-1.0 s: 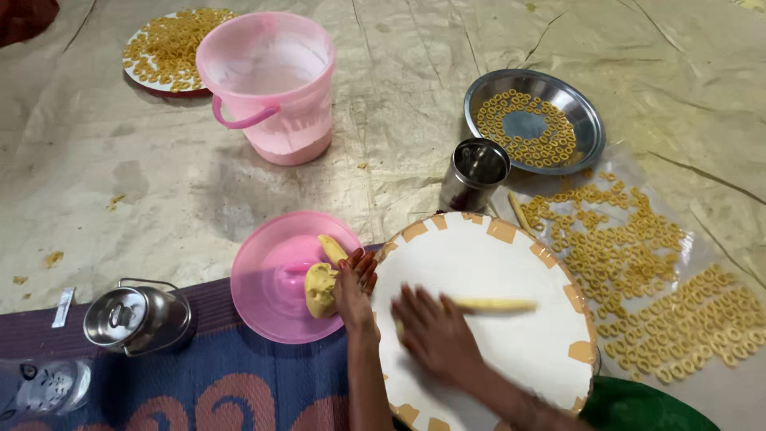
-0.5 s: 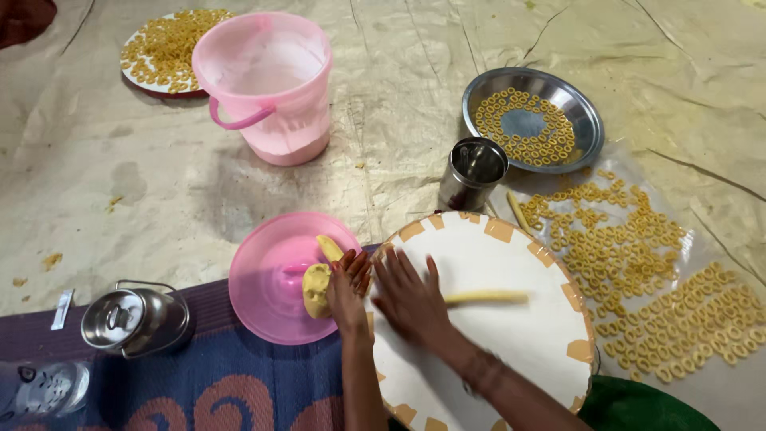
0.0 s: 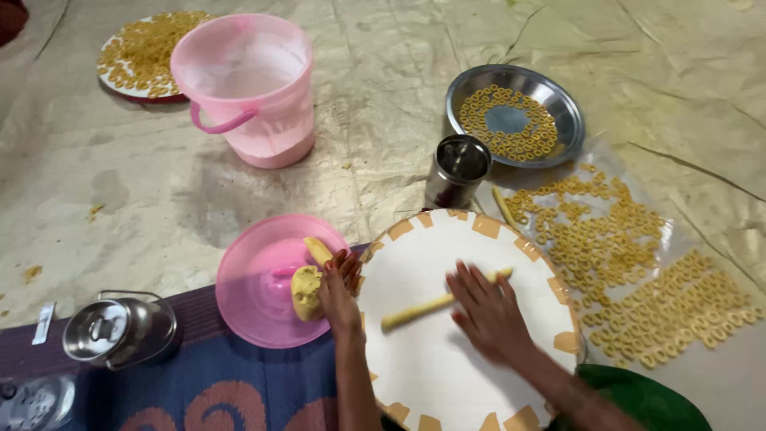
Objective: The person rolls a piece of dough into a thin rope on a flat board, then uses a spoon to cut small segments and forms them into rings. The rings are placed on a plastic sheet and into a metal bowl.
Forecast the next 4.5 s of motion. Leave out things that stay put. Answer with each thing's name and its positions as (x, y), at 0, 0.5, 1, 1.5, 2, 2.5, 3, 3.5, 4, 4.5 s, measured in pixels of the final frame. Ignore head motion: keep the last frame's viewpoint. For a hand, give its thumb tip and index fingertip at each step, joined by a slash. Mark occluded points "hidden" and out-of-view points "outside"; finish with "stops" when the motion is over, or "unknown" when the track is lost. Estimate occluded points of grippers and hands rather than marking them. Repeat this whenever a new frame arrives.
yellow dough rope: (445, 300) (439, 289) (457, 313) (450, 290) (462, 312) (463, 285) (455, 281) (460, 306) (462, 315) (455, 289)
right hand: (455, 314)/(451, 276) (434, 263)/(433, 231) (464, 314)/(471, 274) (458, 265)/(453, 233) (491, 309)/(483, 274) (475, 263)/(469, 234) (370, 292)/(373, 255) (377, 336)/(378, 293) (379, 361)/(379, 318) (414, 247)/(413, 216)

